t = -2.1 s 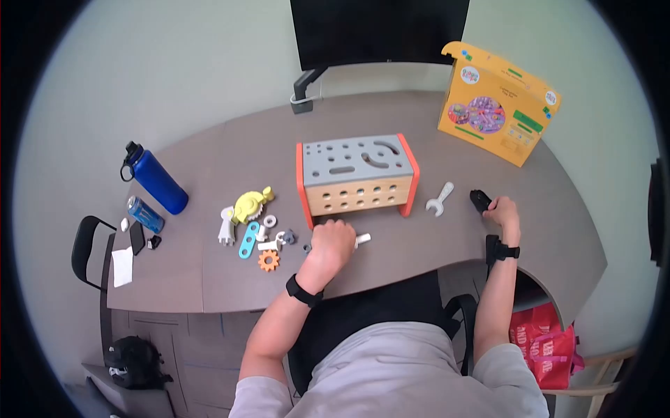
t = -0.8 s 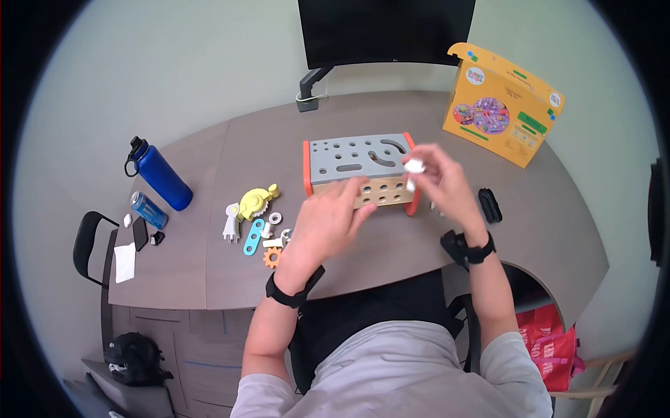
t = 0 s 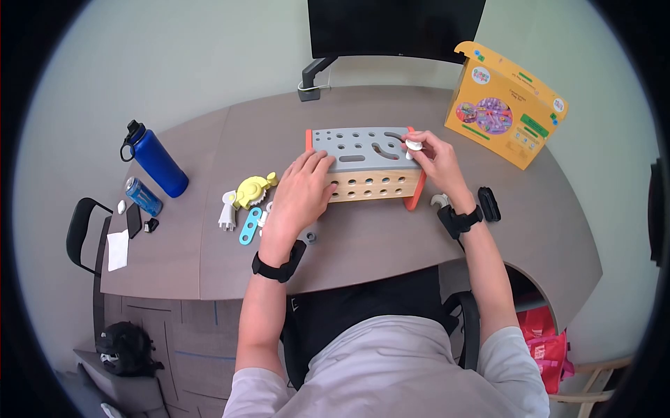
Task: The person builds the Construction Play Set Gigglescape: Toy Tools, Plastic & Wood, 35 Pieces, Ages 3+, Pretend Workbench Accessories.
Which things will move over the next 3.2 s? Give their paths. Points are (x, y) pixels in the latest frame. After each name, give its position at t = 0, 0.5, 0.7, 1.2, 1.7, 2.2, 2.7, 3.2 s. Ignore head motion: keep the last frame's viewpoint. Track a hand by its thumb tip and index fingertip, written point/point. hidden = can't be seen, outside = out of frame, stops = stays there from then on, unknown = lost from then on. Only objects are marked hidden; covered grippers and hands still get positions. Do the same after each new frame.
right hand: (412, 146)/(407, 138) (407, 151)/(409, 132) (417, 142)/(413, 129) (407, 142)/(415, 138) (401, 148)/(410, 128) (395, 159)/(405, 131) (396, 160)/(407, 133) (421, 142)/(409, 129)

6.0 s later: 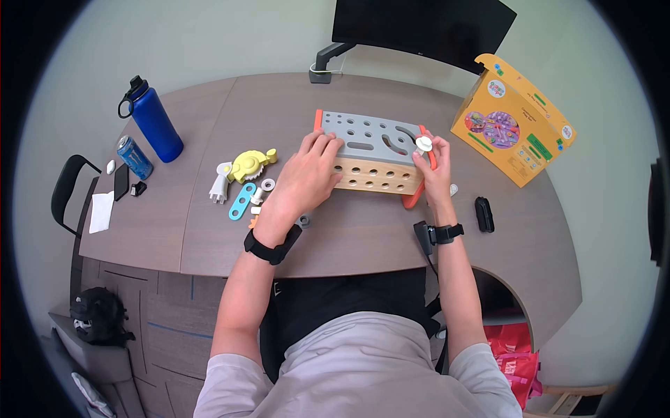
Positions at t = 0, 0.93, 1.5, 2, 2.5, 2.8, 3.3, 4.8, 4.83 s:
right hand: (413, 149)/(426, 132) (417, 149)/(420, 130) (419, 148)/(416, 135) (414, 150)/(414, 142) stops

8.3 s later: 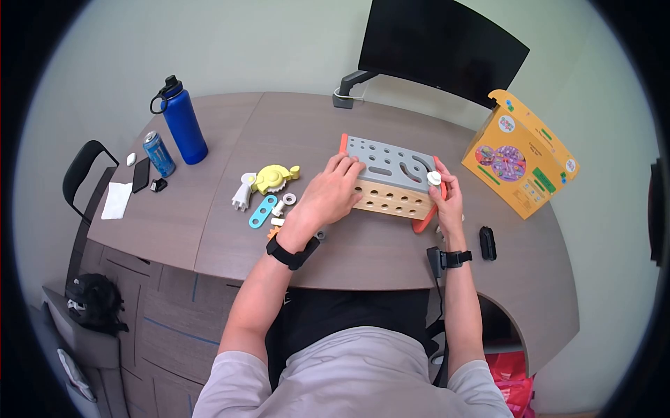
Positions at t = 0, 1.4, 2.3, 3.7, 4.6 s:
left hand: (358, 191)/(362, 163) (357, 191)/(362, 163) (358, 192)/(364, 162) (247, 196)/(226, 197) (287, 197)/(271, 185)
right hand: (428, 183)/(435, 168) (428, 181)/(431, 168) (428, 181)/(433, 170) (452, 193)/(461, 175) (442, 204)/(446, 191)

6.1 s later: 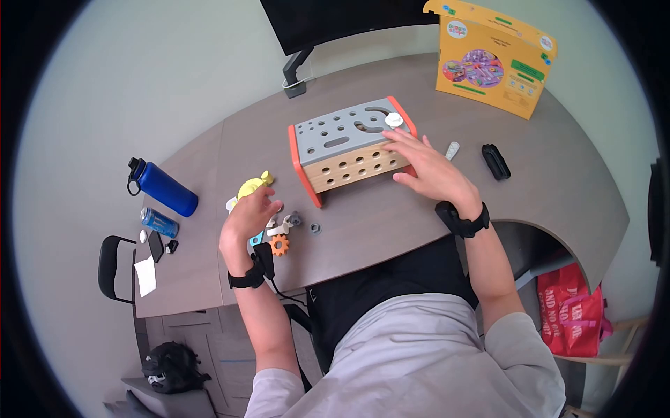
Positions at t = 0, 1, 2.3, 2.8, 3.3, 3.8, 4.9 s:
wooden toy workbench with gray top and orange ends: (352, 146) (352, 146) (352, 143) (352, 143) (353, 144) (353, 144) (364, 141)
gray toy bolt: (293, 219) (296, 213) (378, 163) (377, 157) stops
gray toy nut: (315, 228) (315, 228) (315, 228) (315, 228) (333, 218) (358, 204) (424, 134)
left hand: (279, 200)/(270, 192) (294, 218)/(292, 206) (331, 176)/(333, 139) (325, 181)/(333, 141) (318, 228)/(310, 212) (356, 215)/(353, 199) (349, 186)/(379, 145)
right hand: (398, 174)/(388, 147) (397, 175)/(388, 150) (385, 168)/(386, 157) (384, 155)/(397, 154) (389, 160)/(405, 160) (374, 196)/(370, 182) (426, 121)/(429, 126)

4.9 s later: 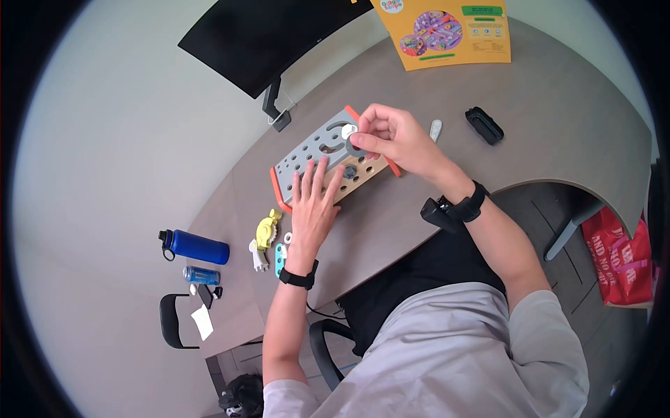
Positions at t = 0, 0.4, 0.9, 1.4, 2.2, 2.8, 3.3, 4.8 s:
large white toy bolt: (349, 132) (344, 122) (321, 109) (319, 111) (320, 110) (321, 109) (325, 108) (326, 106)
gray toy bolt: (350, 171) (346, 164) (325, 138) (325, 138) (327, 138) stops
gray toy nut: (355, 147) (358, 149) (350, 179) hidden hidden hidden hidden hidden
left hand: (334, 206)/(340, 163) (329, 198)/(349, 162) (320, 181)/(322, 132) (322, 181)/(322, 135) (323, 182)/(323, 136) (328, 169)/(320, 133) (329, 141)/(321, 124) (325, 138)/(324, 126)
right hand: (350, 134)/(361, 134) (353, 137)/(359, 138) (350, 173)/(346, 171) (340, 150)/(335, 140) (341, 139)/(333, 129) (342, 130)/(330, 126) stops

